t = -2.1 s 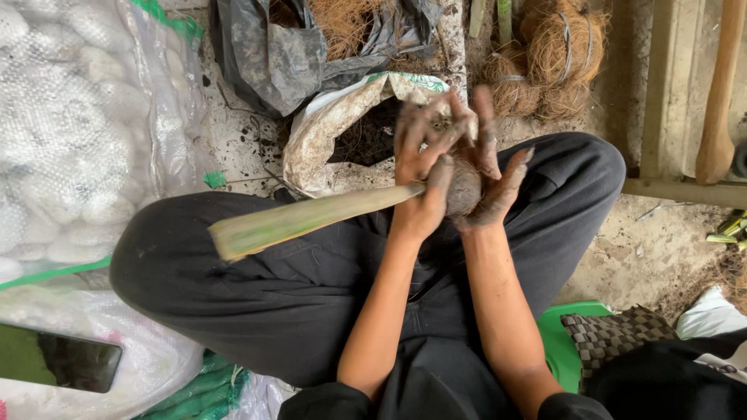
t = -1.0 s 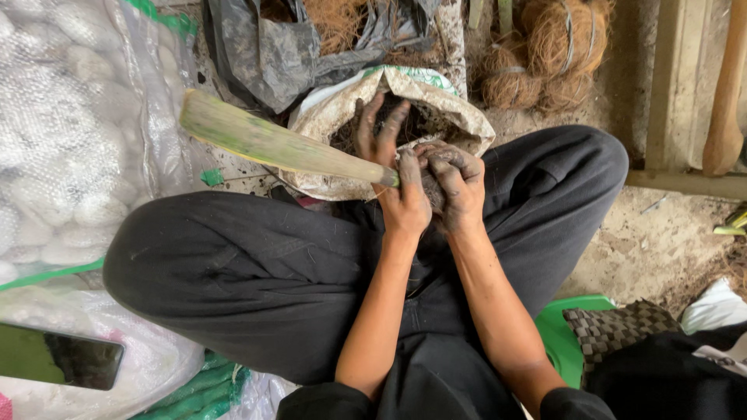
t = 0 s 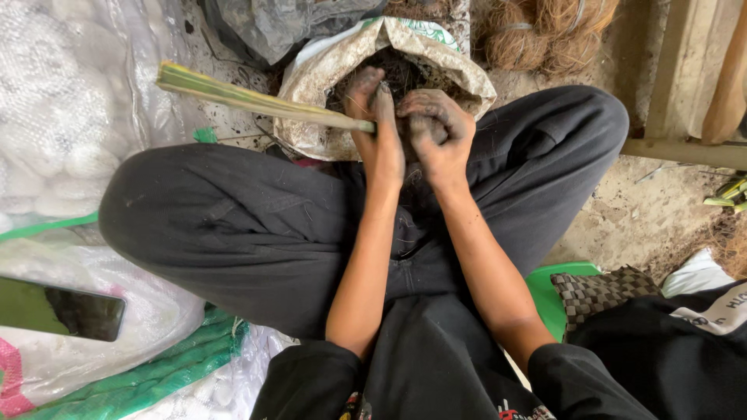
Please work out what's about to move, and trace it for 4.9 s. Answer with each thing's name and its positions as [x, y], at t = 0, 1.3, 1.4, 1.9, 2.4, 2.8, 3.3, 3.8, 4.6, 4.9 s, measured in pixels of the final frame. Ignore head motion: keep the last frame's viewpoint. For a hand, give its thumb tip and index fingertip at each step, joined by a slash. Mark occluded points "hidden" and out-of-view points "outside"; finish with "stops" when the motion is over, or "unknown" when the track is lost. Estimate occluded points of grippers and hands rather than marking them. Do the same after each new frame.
snake plant leaf with soil ball: [406, 132] [419, 135] [416, 137] [397, 138] [417, 141] [398, 140] [423, 126] [413, 136] [420, 137] [409, 133]
left hand: [383, 87]/[377, 65] [403, 106]/[404, 77] [399, 102]/[388, 68] [379, 100]/[393, 98] [399, 107]/[397, 71] [383, 104]/[398, 92] [419, 117]/[406, 77] [396, 103]/[426, 88] [404, 98]/[378, 58] [392, 100]/[405, 85]
right hand: [412, 121]/[408, 112] [446, 103]/[417, 73] [416, 114]/[397, 102] [394, 128]/[387, 100] [418, 108]/[402, 111] [404, 123]/[390, 130] [461, 101]/[417, 66] [427, 145]/[412, 121] [430, 115]/[416, 110] [426, 128]/[397, 114]

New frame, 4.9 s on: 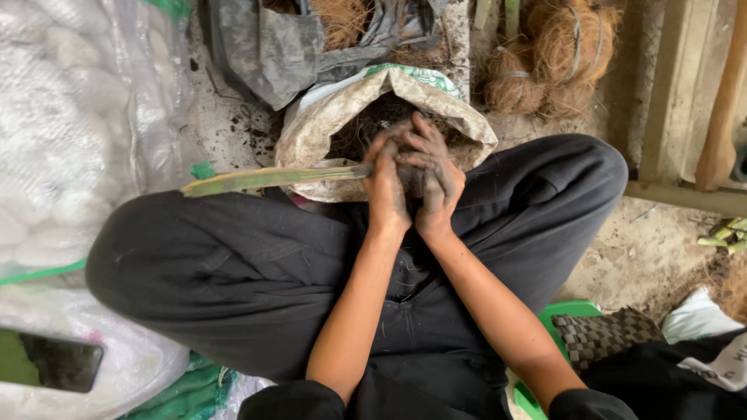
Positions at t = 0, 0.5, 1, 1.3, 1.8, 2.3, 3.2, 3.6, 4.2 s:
snake plant leaf with soil ball: [410, 173] [424, 178] [410, 176] [421, 176] [407, 169] [406, 170] [408, 171] [403, 168] [411, 172]
left hand: [393, 139]/[406, 126] [410, 148]/[384, 104] [394, 147]/[405, 145] [401, 152]/[405, 115] [368, 138]/[395, 118] [391, 141]/[397, 125] [385, 142]/[397, 135] [390, 145]/[400, 143] [391, 134]/[410, 124]
right hand: [428, 171]/[399, 155] [455, 142]/[402, 138] [425, 175]/[407, 137] [485, 150]/[439, 105] [422, 171]/[407, 145] [406, 163]/[408, 130] [432, 169]/[403, 146] [473, 146]/[412, 101] [434, 184]/[401, 151]

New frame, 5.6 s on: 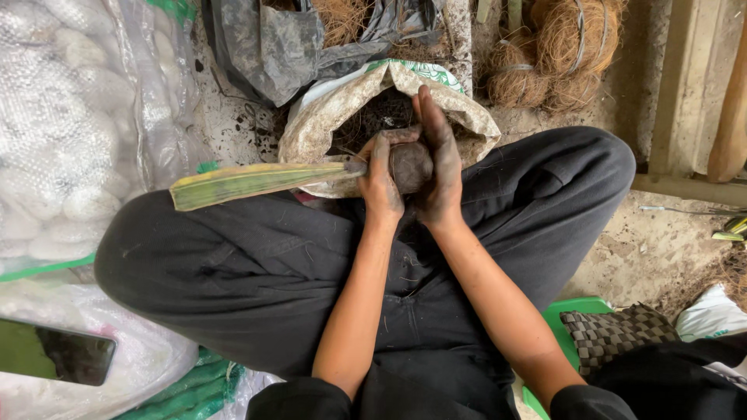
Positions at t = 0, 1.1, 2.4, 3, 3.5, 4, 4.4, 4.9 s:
snake plant leaf with soil ball: [407, 166] [415, 169] [409, 171] [420, 177] [419, 171] [374, 159] [372, 162] [394, 181]
left hand: [384, 132]/[409, 130] [399, 140]/[402, 114] [396, 136]/[409, 134] [407, 143]/[389, 99] [404, 140]/[415, 123] [351, 128]/[346, 125] [347, 132]/[347, 116] [408, 140]/[375, 121]
right hand: [447, 148]/[428, 101] [442, 141]/[412, 113] [419, 163]/[402, 137] [429, 151]/[409, 143] [450, 150]/[426, 115] [401, 127]/[406, 106] [369, 119]/[394, 91] [414, 132]/[414, 108]

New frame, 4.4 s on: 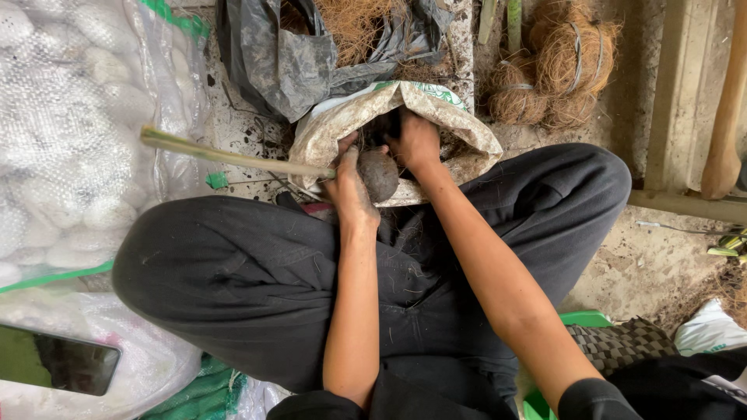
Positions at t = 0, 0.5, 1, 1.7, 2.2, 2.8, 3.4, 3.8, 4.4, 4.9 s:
snake plant leaf with soil ball: [376, 175] [397, 193] [399, 194] [407, 200] [407, 202] [408, 198] [402, 205] [404, 210] [396, 207] [399, 213]
clump of dark fibrous soil: hidden [411, 135] [406, 140] [420, 150] [410, 148] [414, 141] [412, 146] [416, 151] [408, 147] [416, 148]
left hand: [352, 145]/[352, 130] [411, 153]/[379, 135] [400, 151]/[367, 141] [409, 153]/[395, 136] [423, 169]/[416, 150] [428, 172]/[393, 150] [418, 169]/[385, 151] [421, 173]/[413, 150] [406, 163]/[402, 155] [413, 177]/[411, 171]
right hand: [373, 133]/[397, 107] [417, 146]/[417, 123] [429, 145]/[423, 138] [441, 135]/[431, 134] [425, 148]/[428, 134] [444, 124]/[431, 116] [435, 124]/[421, 125] [435, 128]/[433, 127] [415, 161]/[415, 150] [419, 131]/[409, 134]

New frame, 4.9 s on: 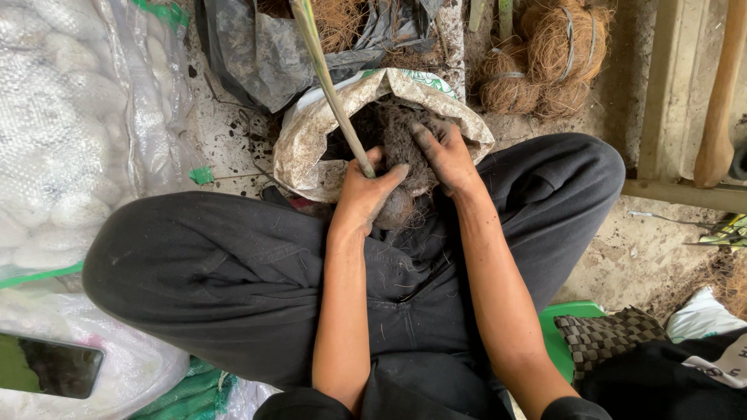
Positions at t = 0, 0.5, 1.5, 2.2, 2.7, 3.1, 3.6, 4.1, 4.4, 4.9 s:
snake plant leaf with soil ball: [391, 207] [366, 193] [377, 169] [381, 170] [396, 166] [402, 172] [414, 171] [413, 171] [409, 170] [417, 177]
clump of dark fibrous soil: [407, 140] [366, 139] [393, 157] [391, 157] hidden hidden hidden hidden hidden hidden
left hand: [405, 169]/[403, 164] [359, 153]/[333, 144] [355, 140]/[350, 132] [358, 141]/[356, 124] [374, 153]/[370, 140] [382, 161]/[380, 127] [397, 147]/[374, 116] [418, 150]/[409, 123] [404, 146]/[408, 122] [412, 161]/[426, 149]
right hand: [410, 122]/[400, 126] [448, 105]/[446, 105] [413, 175]/[410, 161] [382, 181]/[379, 119] [401, 155]/[396, 132] [433, 135]/[401, 122] [436, 136]/[412, 131] [423, 153]/[417, 138] [423, 144]/[413, 136] [453, 162]/[424, 106]

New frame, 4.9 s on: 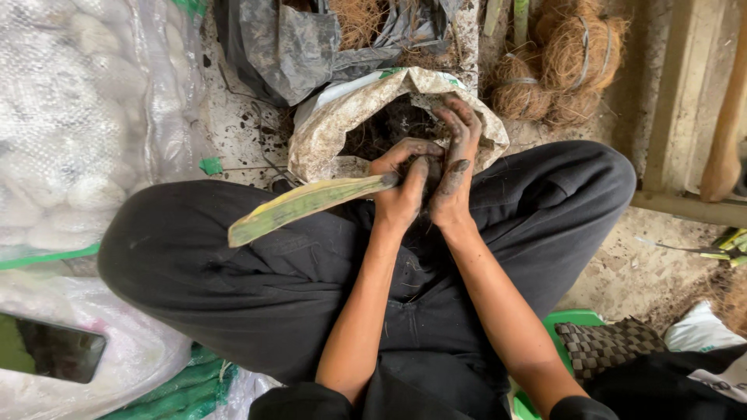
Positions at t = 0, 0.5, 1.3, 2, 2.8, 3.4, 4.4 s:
left hand: [421, 161]/[436, 150] [424, 165]/[435, 165] [398, 147]/[379, 109] [419, 150]/[427, 146] [426, 152]/[386, 110] [389, 146]/[412, 147] [420, 142]/[409, 113]
right hand: [464, 164]/[437, 107] [505, 129]/[442, 105] [474, 147]/[414, 123] [441, 148]/[437, 108] [453, 153]/[440, 151] [470, 176]/[428, 115] [452, 141]/[427, 104]

